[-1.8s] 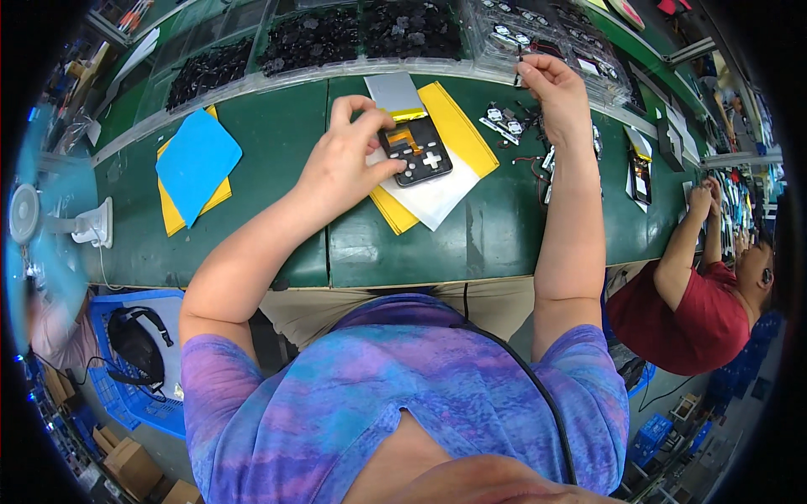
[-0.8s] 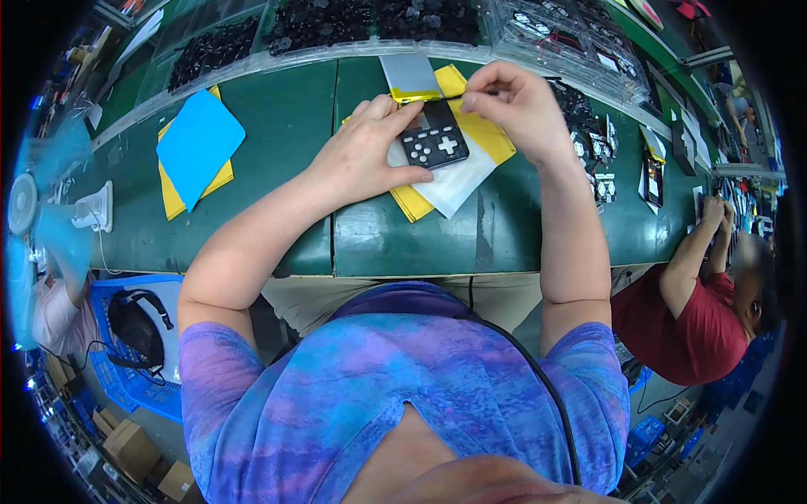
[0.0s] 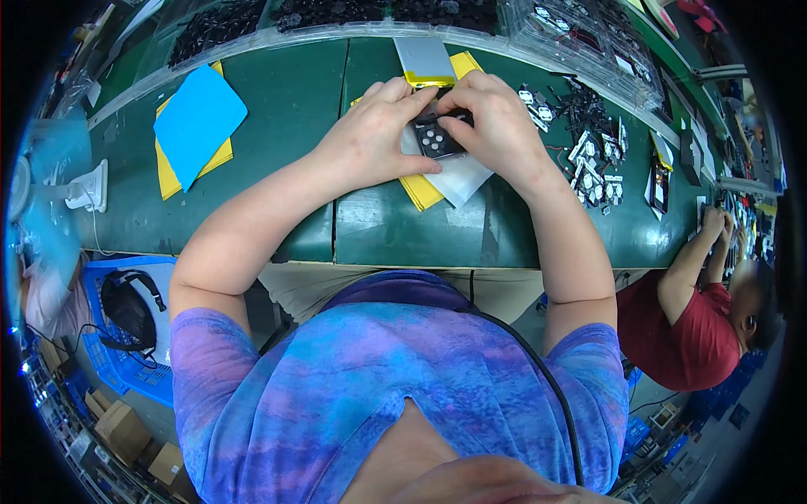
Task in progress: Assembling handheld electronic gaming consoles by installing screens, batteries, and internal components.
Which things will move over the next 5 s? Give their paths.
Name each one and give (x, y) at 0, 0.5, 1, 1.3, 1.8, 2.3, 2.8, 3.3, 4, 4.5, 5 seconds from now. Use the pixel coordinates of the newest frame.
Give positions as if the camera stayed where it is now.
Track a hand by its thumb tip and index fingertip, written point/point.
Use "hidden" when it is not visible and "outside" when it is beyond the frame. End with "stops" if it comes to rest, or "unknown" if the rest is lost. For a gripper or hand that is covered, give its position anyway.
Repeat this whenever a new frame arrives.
black rubber button pad: hidden hidden hidden hidden hidden hidden hidden (453, 114) (449, 134) stops
right hand: (448, 120)/(446, 113) (452, 131)/(443, 127) (455, 141)/(449, 134) (456, 146)/(449, 135) (452, 155)/(443, 133) (448, 155)/(433, 131) (468, 16)/(464, 7) (476, 115)/(467, 105) (452, 54)/(443, 44) (378, 2)/outside (446, 20)/(440, 26)

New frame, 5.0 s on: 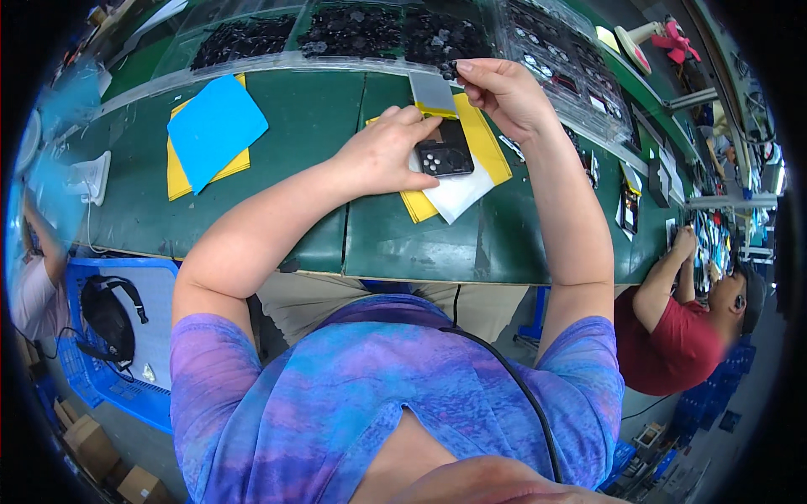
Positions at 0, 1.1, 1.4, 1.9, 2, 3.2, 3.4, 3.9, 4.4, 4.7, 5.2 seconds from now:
black console shell with attached battery: (445, 147) (436, 154) (440, 152) (436, 151) (431, 148) (431, 148) (431, 148) (431, 148) (431, 142) (419, 137) (420, 142)
yellow work pad: (473, 151) (473, 151) (473, 151) (473, 151) (473, 151) (473, 151) (473, 151) (473, 151) (456, 162) (428, 159) (440, 182)
white protective sheet: (454, 189) (454, 189) (454, 189) (454, 189) (454, 189) (454, 189) (454, 189) (454, 189) (434, 188) (406, 177) (396, 176)
black rubber button pad: (450, 69) (429, 164) (430, 163) (427, 159) (427, 159) hidden hidden hidden hidden hidden hidden
circuit board with white button contacts: (512, 146) (512, 146) (512, 146) (512, 146) (521, 142) (432, 119) (437, 121) (443, 103) (387, 99) (377, 90) (397, 103)
left hand: (426, 181)/(436, 120) (421, 181)/(437, 119) (421, 178)/(438, 117) (407, 178)/(438, 124) (399, 174)/(437, 132) (419, 112)/(420, 110) (419, 114)/(420, 115) (417, 100)/(413, 85) (385, 77)/(375, 73) (383, 79)/(373, 69) (396, 101)/(393, 89)
right hand: (456, 65)/(450, 70) (445, 178)/(435, 165) (451, 178)/(439, 159) (526, 136)/(530, 127) (523, 149)/(534, 133) (443, 120)/(441, 103) (443, 127)/(441, 112) (455, 111)/(453, 96) (466, 144)/(458, 127) (443, 163)/(447, 146) (436, 133)/(434, 124)

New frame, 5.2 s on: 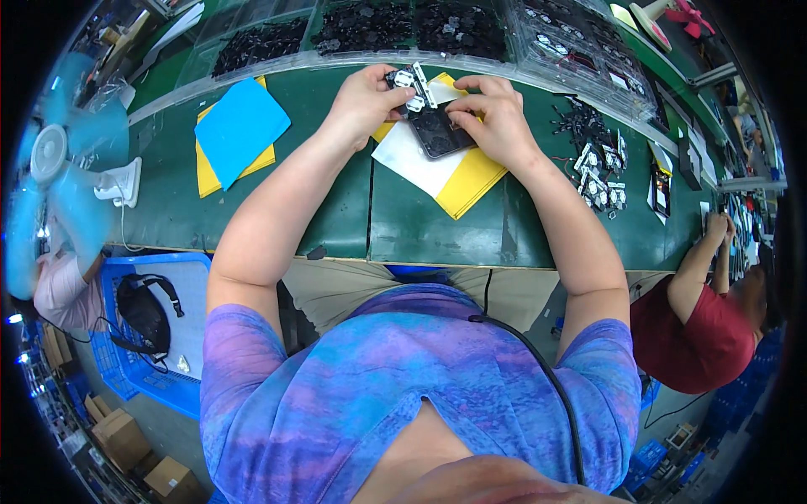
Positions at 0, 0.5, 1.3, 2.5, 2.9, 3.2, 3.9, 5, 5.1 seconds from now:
white protective sheet: (417, 159) (417, 159) (417, 159) (417, 159) (417, 159) (417, 159) (417, 159) (417, 159) (429, 178)
circuit board with white button contacts: (411, 91) (425, 99) (432, 101) (432, 101) (433, 103) (433, 101) (433, 102) (455, 124) (458, 124)
left hand: (412, 90)/(408, 78) (422, 104)/(419, 79) (424, 106)/(422, 78) (424, 107)/(420, 79) (426, 107)/(422, 80) (424, 105)/(424, 81) (431, 107)/(431, 83) (416, 154)/(449, 98) (419, 159)/(449, 104)
right hand: (455, 118)/(453, 110) (446, 103)/(449, 99) (448, 107)/(451, 107) (448, 106)/(450, 107) (447, 107)/(447, 106) (448, 105)/(454, 102) (446, 108)/(449, 102) (465, 122)/(469, 121) (470, 124)/(471, 119)

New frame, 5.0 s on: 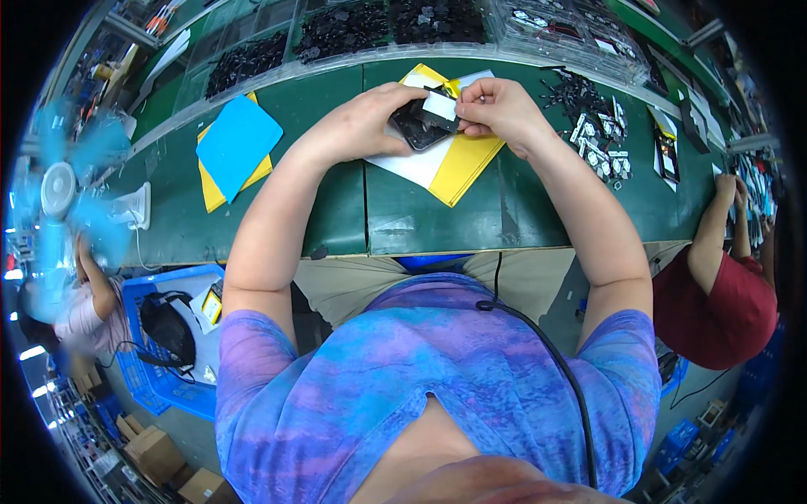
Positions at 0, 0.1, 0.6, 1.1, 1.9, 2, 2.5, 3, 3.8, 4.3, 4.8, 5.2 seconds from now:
black console shell with attached battery: (424, 123) (435, 130) (454, 137) stops
yellow work pad: (454, 149) (461, 149) (471, 154) (461, 146) stops
white protective sheet: (415, 156) (422, 167) (465, 176) stops
circuit board with white button contacts: (438, 110) (442, 109) (452, 119) (456, 129) (458, 145) stops
left hand: (407, 145)/(431, 86) (410, 150)/(433, 91) (439, 141)/(440, 100) (440, 156)/(447, 100) (431, 173)/(447, 112) (432, 173)/(448, 114) (433, 173)/(448, 138) (436, 174)/(448, 145) (436, 174)/(448, 149) (435, 173)/(448, 143) (434, 174)/(447, 145) (437, 177)/(456, 154)
right hand: (453, 108)/(457, 106) (458, 109)/(459, 104) (471, 110)/(464, 102) (479, 155)/(470, 114) (482, 169)/(475, 141) (483, 168)/(475, 143) (484, 170)/(469, 145) (485, 171)/(470, 150) (484, 164)/(472, 137) stops

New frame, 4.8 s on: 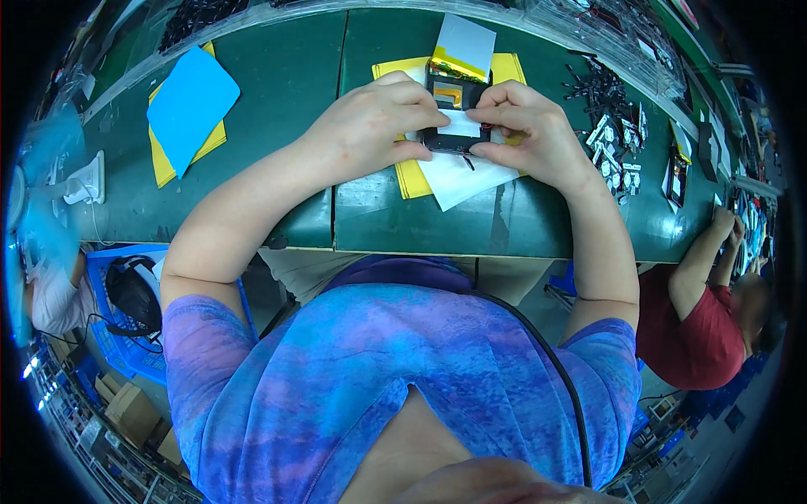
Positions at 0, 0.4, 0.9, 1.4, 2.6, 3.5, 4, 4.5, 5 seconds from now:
left hand: (421, 157)/(442, 125) (424, 161)/(451, 137) (424, 160)/(447, 141) (428, 160)/(447, 144) (432, 165)/(442, 149) (429, 162)/(458, 136) (425, 163)/(452, 139) (434, 152)/(450, 130) (441, 154)/(439, 132)
right hand: (481, 149)/(473, 117) (481, 152)/(471, 122) (497, 121)/(496, 113) (514, 116)/(516, 107) (494, 151)/(497, 145) (491, 147)/(495, 142) (496, 164)/(493, 161) (488, 153)/(485, 145) (511, 113)/(519, 101)

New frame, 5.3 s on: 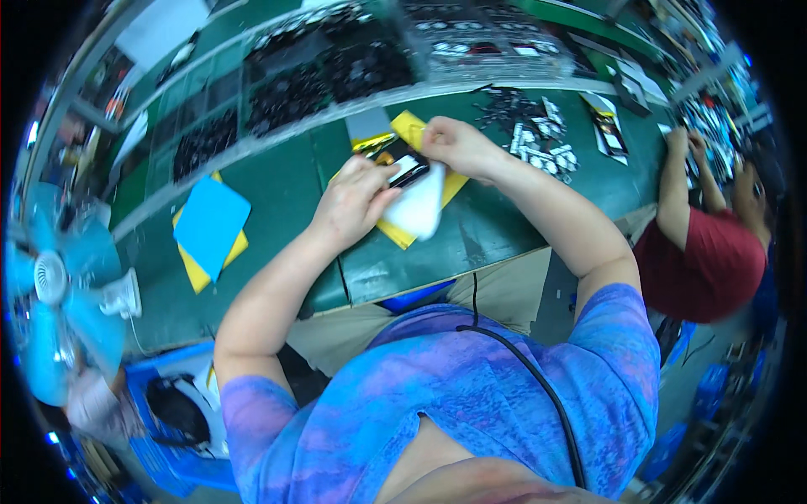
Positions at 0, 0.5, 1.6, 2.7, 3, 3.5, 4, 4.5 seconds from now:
black console shell with attached battery: (397, 161) (427, 150) (627, 149) stops
yellow work pad: (398, 179) (407, 214) (429, 176) (403, 182) stops
white protective sheet: (414, 202) (435, 186) (632, 165) stops
circuit board with white button contacts: (402, 168) (420, 157) hidden hidden hidden hidden hidden hidden
left hand: (397, 195)/(396, 171) (400, 210)/(389, 164) (405, 218)/(409, 192) (151, 254)/(125, 267) (143, 260)/(122, 277) (145, 261)/(123, 273) (152, 280)/(134, 277) (150, 282)/(137, 272)
right hand: (420, 150)/(422, 147) (429, 151)/(430, 119) (642, 139)/(643, 132) (570, 73)/(570, 58) (544, 93)/(539, 81) (518, 108)/(512, 98) (515, 118)/(509, 111) (492, 124)/(482, 119)

